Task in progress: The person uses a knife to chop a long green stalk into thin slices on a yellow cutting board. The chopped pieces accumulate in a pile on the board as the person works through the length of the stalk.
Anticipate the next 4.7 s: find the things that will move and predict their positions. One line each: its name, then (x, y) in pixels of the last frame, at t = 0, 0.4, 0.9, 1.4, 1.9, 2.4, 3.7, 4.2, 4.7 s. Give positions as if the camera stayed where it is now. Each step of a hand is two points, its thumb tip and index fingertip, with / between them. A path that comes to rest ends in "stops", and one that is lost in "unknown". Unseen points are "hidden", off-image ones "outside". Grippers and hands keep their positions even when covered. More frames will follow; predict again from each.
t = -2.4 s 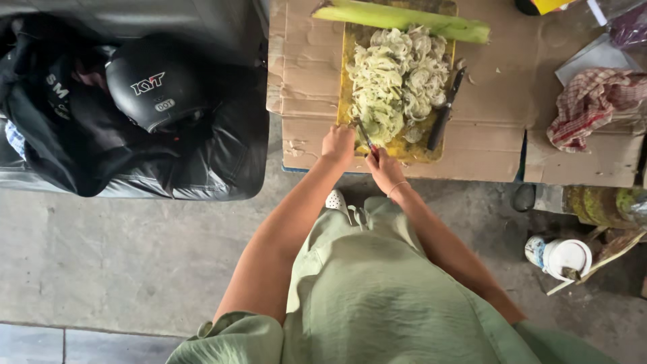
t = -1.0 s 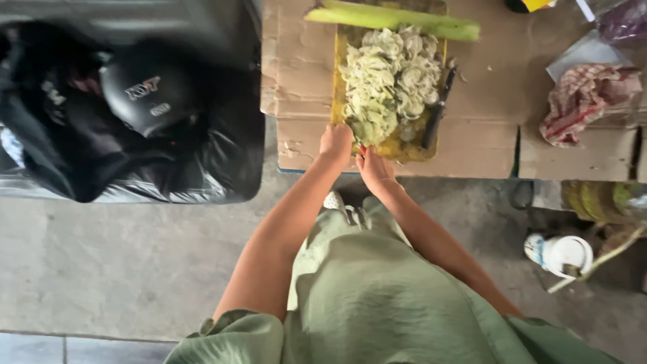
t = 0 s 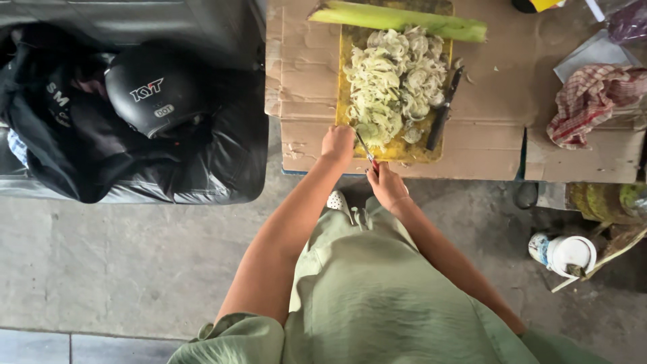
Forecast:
small red-handled knife: (369, 155) (369, 156) (365, 151) (368, 144) (367, 155) (363, 151) (385, 137) (387, 147) (366, 156)
right hand: (370, 171)/(377, 167) (368, 170)/(378, 169) (363, 161)/(373, 160) (370, 155)/(373, 156) (364, 165)/(373, 160) (360, 158)/(370, 154) (385, 144)/(388, 146) (394, 162)/(401, 163) (368, 166)/(374, 163)

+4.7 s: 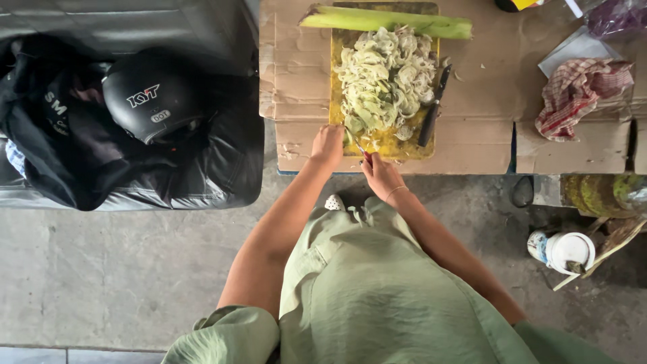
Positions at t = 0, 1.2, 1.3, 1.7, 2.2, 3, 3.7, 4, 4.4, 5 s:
right hand: (364, 162)/(370, 159) (367, 157)/(375, 161) (369, 156)/(376, 160) (362, 162)/(371, 160) (359, 154)/(368, 153) (364, 160)/(372, 159) (362, 162)/(370, 158) (361, 155)/(370, 155) (377, 161)/(383, 164) (375, 161)/(381, 161)

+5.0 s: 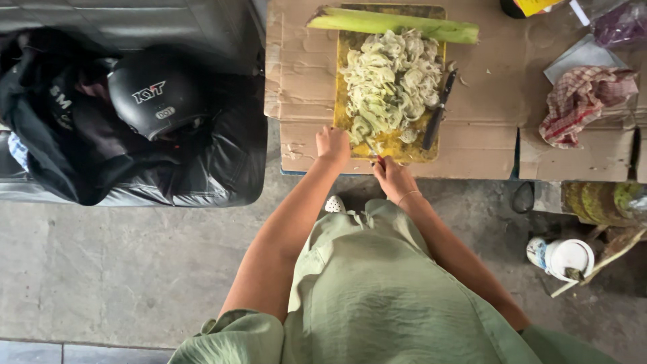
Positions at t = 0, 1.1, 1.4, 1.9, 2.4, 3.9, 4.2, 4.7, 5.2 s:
small red-handled knife: (375, 156) (362, 152) (365, 151) (365, 156) (365, 154) (376, 143) (378, 143) (375, 134) (366, 153)
left hand: (343, 144)/(341, 141) (343, 149)/(340, 142) (344, 146)/(341, 142) (345, 146)/(342, 141) (347, 146)/(344, 140) (346, 147)/(340, 133) stops
right hand: (377, 164)/(383, 165) (364, 155)/(370, 160) (368, 161)/(375, 163) (366, 166)/(376, 165) (364, 163)/(375, 162) (382, 149)/(385, 155) (383, 147)/(387, 152) (380, 143)/(383, 144) (368, 167)/(374, 160)

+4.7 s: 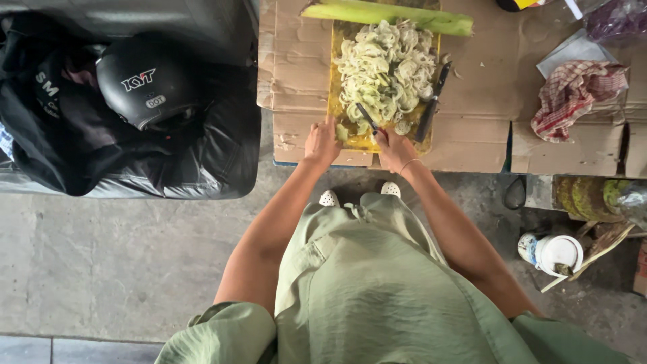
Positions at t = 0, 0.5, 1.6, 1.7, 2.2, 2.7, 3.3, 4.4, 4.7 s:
small red-handled knife: (374, 128) (364, 147) (365, 147) (365, 148) (362, 149) (356, 142) (362, 149) (358, 143) (358, 144)
left hand: (339, 144)/(333, 121) (338, 137)/(336, 121) (338, 146)/(341, 119) (342, 145)/(343, 122) (336, 139)/(341, 136) stops
right hand: (379, 137)/(381, 138) (366, 161)/(372, 154) (369, 164)/(371, 162) (365, 162)/(370, 156) (362, 165)/(367, 154) (355, 152)/(363, 149) (362, 162)/(370, 158) (360, 154)/(368, 152) (359, 156)/(366, 151)

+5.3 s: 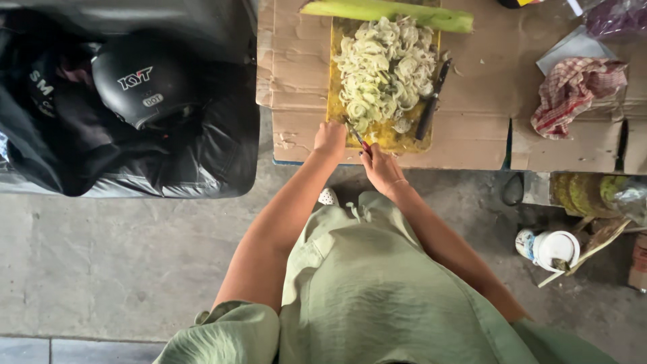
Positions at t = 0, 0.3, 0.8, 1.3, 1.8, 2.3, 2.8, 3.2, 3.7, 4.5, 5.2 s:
right hand: (364, 154)/(370, 154) (363, 164)/(370, 158) (359, 161)/(366, 151) (364, 153)/(369, 152) (366, 167)/(375, 156) (363, 161)/(370, 158) (366, 162)/(371, 160) (367, 168)/(377, 162) (361, 163)/(370, 156) (370, 166)/(368, 159) (369, 163)/(373, 158)

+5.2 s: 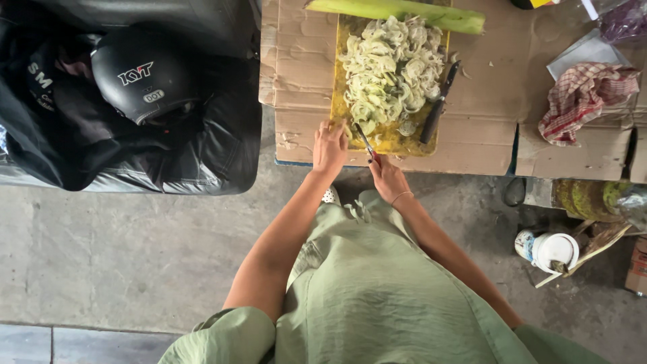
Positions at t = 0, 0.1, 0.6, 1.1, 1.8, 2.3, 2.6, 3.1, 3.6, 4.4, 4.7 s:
left hand: (343, 135)/(344, 121) (342, 135)/(349, 123) (344, 134)/(342, 117) (347, 141)/(341, 125) (345, 140)/(346, 137) (344, 137)/(344, 136) stops
right hand: (372, 162)/(376, 158) (372, 163)/(375, 159) (369, 160)/(374, 161) (365, 163)/(373, 163) (365, 161)/(373, 162) (359, 154)/(368, 154) (360, 157)/(368, 156) (369, 157)/(370, 154) (362, 154)/(367, 154) (366, 158)/(371, 156) (373, 155)/(374, 161)

